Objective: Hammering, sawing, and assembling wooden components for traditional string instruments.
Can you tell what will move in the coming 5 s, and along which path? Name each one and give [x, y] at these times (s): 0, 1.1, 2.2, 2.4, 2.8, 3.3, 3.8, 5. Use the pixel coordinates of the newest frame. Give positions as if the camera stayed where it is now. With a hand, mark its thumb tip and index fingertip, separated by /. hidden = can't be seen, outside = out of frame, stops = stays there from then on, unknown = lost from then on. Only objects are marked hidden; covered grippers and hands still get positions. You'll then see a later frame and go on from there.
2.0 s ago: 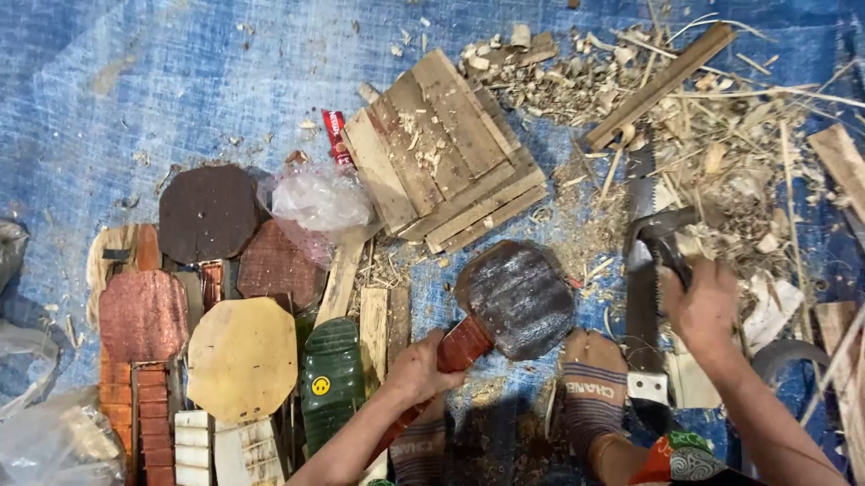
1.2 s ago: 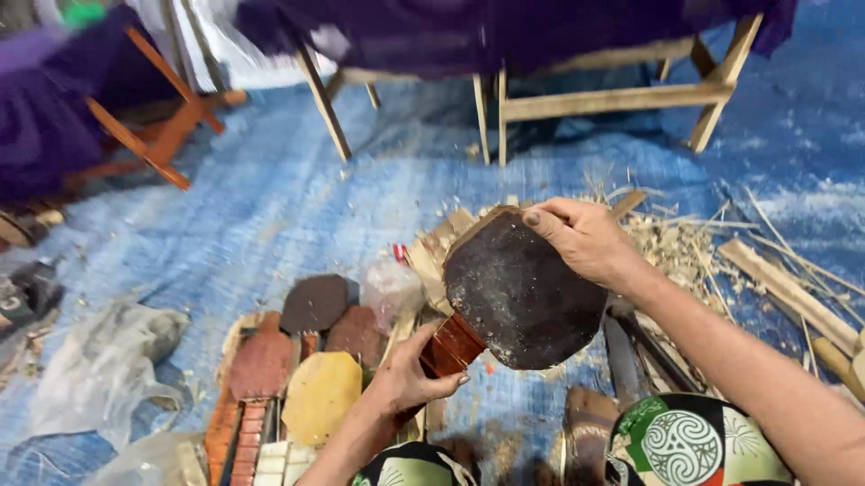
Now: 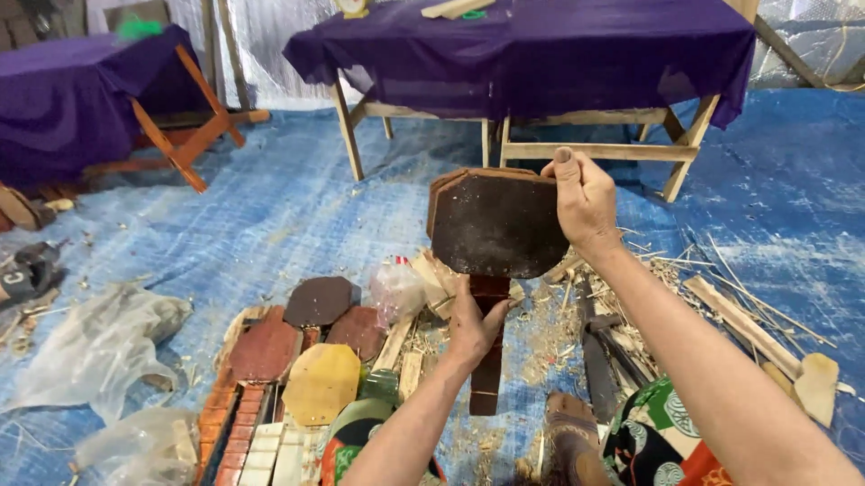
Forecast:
wooden instrument frame with octagonal plates and red-brown neck: [495, 252] [486, 236] [534, 248] [543, 243] [541, 247] [529, 263] [516, 261] [517, 251]
left hand: [512, 300]/[482, 268] [485, 269]/[478, 254] [508, 286]/[492, 261] [505, 289]/[491, 264] [476, 269]/[475, 260] [494, 267]/[480, 269] [506, 263]/[488, 267] [511, 274]/[504, 251]
right hand: [563, 153]/[545, 178] [499, 289]/[493, 258] [526, 303]/[521, 296] [522, 289]/[519, 280] [533, 300]/[529, 271] [537, 314]/[523, 282] [520, 315]/[504, 284] [508, 303]/[510, 277]

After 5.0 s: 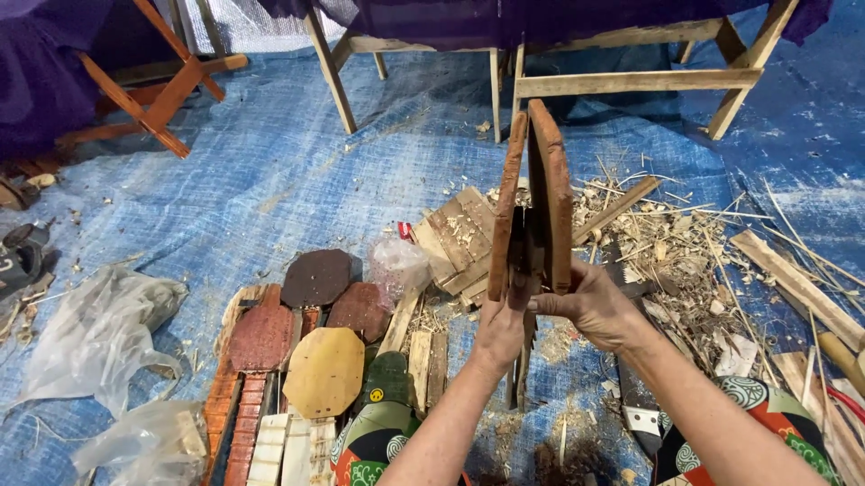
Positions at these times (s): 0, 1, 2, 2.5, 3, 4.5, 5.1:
wooden instrument frame with octagonal plates and red-brown neck: [534, 243] [511, 247] [514, 251] [524, 252] [527, 252] [528, 231] [535, 227]
left hand: [527, 276]/[518, 241] [520, 301]/[527, 272] [495, 297]/[501, 282] [497, 294]/[506, 266] [500, 291]/[510, 270] [517, 286]/[517, 265] [522, 277]/[521, 269]
right hand: [524, 309]/[526, 275] [502, 317]/[533, 254] [498, 323]/[525, 261] [506, 319]/[532, 261] [507, 319]/[536, 259] [507, 307]/[518, 284] [526, 298]/[520, 282]

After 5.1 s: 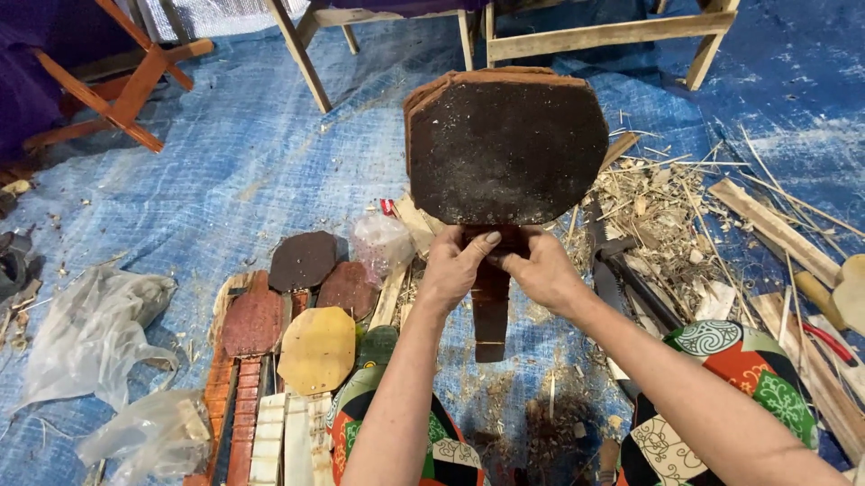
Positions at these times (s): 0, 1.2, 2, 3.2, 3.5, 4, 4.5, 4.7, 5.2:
wooden instrument frame with octagonal plates and red-brown neck: [503, 189] [502, 232] [502, 303] stops
claw hammer with black handle: [643, 290] [643, 290] [643, 290] [643, 290] [643, 290] [643, 290] [632, 287] [629, 285] [558, 334]
left hand: [493, 241]/[492, 233] [447, 319]/[446, 326] [455, 351]/[454, 358] stops
right hand: [499, 262]/[493, 246] [474, 278]/[471, 277] [482, 333]/[493, 339] [512, 323]/[518, 286] [516, 325]/[519, 288] [514, 329]/[517, 281] [614, 281]/[626, 271] [612, 276]/[626, 267] [543, 328]/[546, 323]

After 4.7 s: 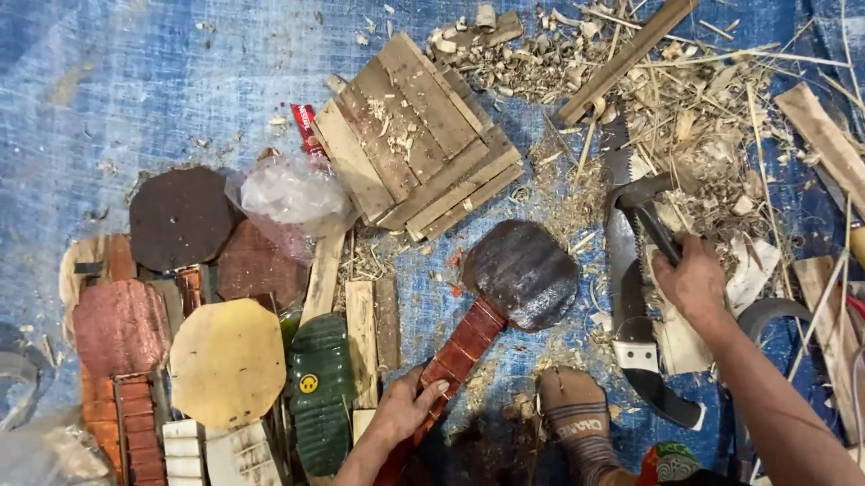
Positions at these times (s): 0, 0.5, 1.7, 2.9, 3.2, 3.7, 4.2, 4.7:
claw hammer with black handle: [672, 252] [576, 342] [589, 329] [564, 320] [593, 324] [561, 335] stops
right hand: [661, 254]/[682, 240] [564, 357]/[569, 348] [565, 343]/[581, 346] [549, 338]/[556, 326] [562, 335]/[579, 328] [550, 354]/[553, 342] [559, 358]/[553, 336] [563, 361]/[557, 350]

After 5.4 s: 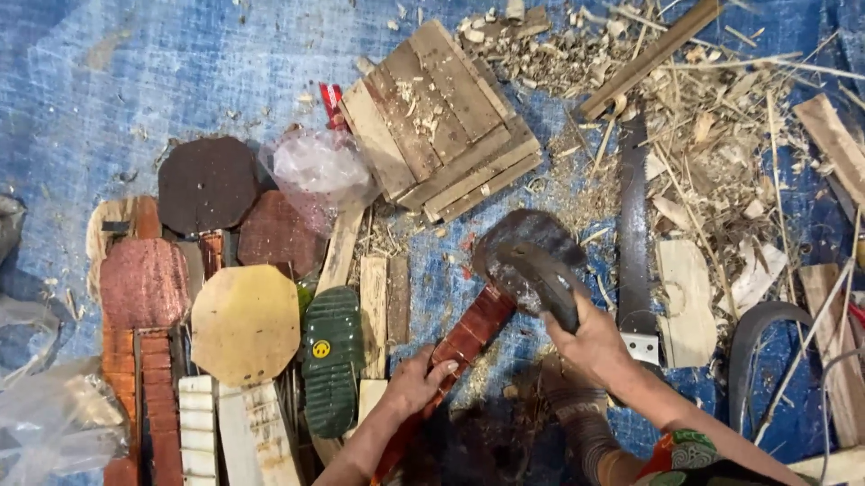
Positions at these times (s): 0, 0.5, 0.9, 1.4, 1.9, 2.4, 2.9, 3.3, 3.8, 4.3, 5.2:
wooden instrument frame with octagonal plates and red-brown neck: [504, 283] [507, 277] [506, 276] [506, 277] [508, 278] [508, 275] [516, 271] [540, 250] [553, 249] [545, 250] [516, 257]
claw hammer with black handle: [565, 311] [582, 306] [578, 319] [580, 325] [589, 336] [564, 325] [677, 273] [660, 309] stops
left hand: [454, 365]/[444, 362] [449, 362]/[440, 351] [450, 360]/[428, 338] [452, 361]/[438, 352] [452, 363]/[430, 344] [453, 363]/[440, 354] [457, 360]/[446, 353] [461, 357]/[472, 353] [448, 350]/[506, 361] [468, 362]/[493, 375] [457, 394]/[465, 389]
right hand: [546, 323]/[549, 317] [566, 322]/[575, 309] [562, 335]/[568, 323] [568, 346]/[572, 328] [578, 354]/[580, 353] [564, 340]/[555, 303] [660, 276]/[686, 283] [578, 316]/[583, 297] [514, 344]/[499, 331] [514, 343]/[505, 324] [607, 218]/[608, 185]

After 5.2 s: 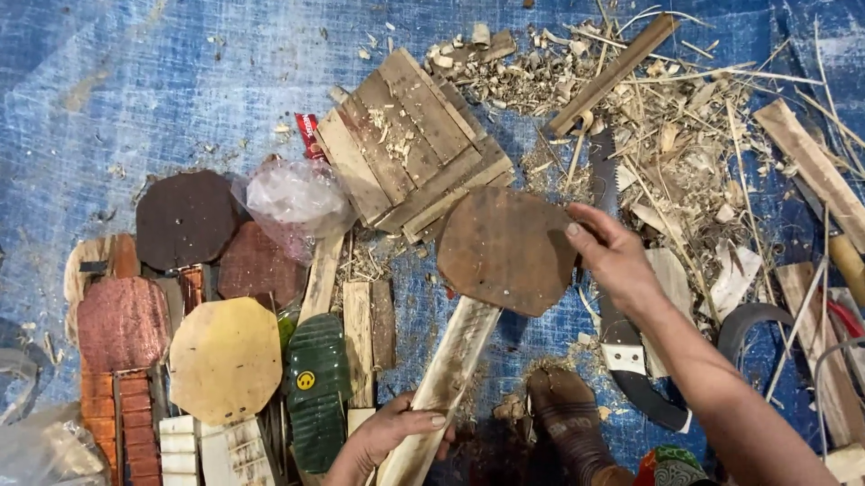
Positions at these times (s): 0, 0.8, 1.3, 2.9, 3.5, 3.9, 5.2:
wooden instrument frame with octagonal plates and red-brown neck: [492, 279] [506, 285] [504, 294] [496, 329] stops
left hand: [438, 418]/[449, 414] [445, 430]/[453, 427] [443, 426]/[450, 427] [408, 390]/[403, 381] [292, 432]/[311, 433] [357, 427]/[356, 404] outside
right hand: [569, 237]/[569, 206] [591, 252]/[598, 225] [584, 264]/[586, 239] [601, 361]/[596, 353] [593, 396]/[586, 381] [599, 463]/[588, 459] outside/[666, 463]

